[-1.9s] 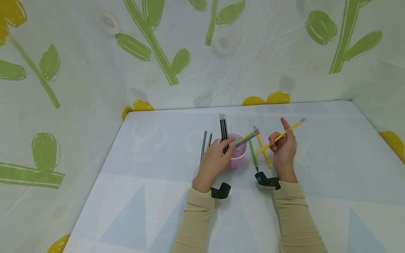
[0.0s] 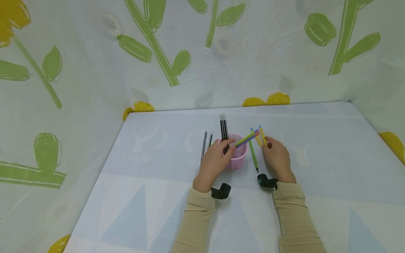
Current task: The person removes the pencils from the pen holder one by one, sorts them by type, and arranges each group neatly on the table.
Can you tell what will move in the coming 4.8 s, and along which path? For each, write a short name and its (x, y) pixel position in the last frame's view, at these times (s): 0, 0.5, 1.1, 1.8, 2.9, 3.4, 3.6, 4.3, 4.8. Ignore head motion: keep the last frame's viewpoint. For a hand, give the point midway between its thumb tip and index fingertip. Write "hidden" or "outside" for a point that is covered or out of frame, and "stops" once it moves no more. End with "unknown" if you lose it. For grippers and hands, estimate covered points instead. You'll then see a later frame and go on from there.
right hand: (265, 141) (264, 140) (254, 135) (243, 139) (242, 137) (241, 137) (241, 139) (235, 141) (236, 141)

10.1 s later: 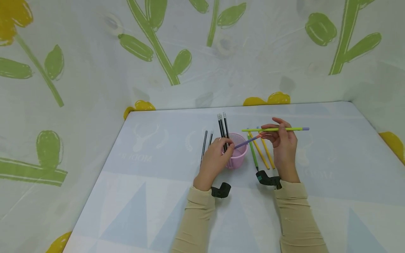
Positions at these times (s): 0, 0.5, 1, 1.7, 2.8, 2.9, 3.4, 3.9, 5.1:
lime pencil with purple cap: (275, 129) (269, 130) (268, 130) (264, 133) (247, 138) stops
black striped pencil: (223, 134) (225, 133) (228, 133) (226, 132) (199, 130) (197, 130) (188, 134) (192, 144) hidden
left hand: (232, 145) (233, 142) (234, 141) (234, 140) (202, 133) (197, 133) (186, 131) (192, 141) (216, 139)
right hand: (277, 122) (266, 125) (262, 126) (263, 126) (246, 135) stops

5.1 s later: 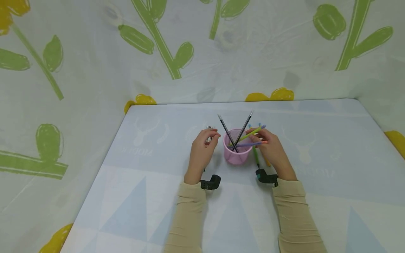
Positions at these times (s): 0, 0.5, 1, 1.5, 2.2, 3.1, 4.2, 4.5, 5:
lime pencil with purple cap: (248, 136) (248, 135) (249, 135) (261, 128) (290, 127) (274, 142) (268, 143) (265, 145) (264, 146)
left hand: (217, 136) (238, 139) stops
right hand: (248, 134) (248, 133) (248, 133) (264, 125) (295, 119) (276, 132) (268, 135) (264, 136) (262, 136)

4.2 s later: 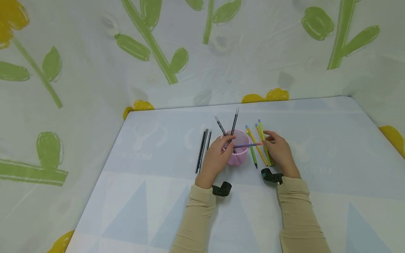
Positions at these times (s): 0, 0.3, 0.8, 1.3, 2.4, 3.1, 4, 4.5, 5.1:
right hand: (264, 135) (260, 136) (258, 136) (259, 136) (256, 130) (241, 138) (234, 136) (234, 137) (234, 139)

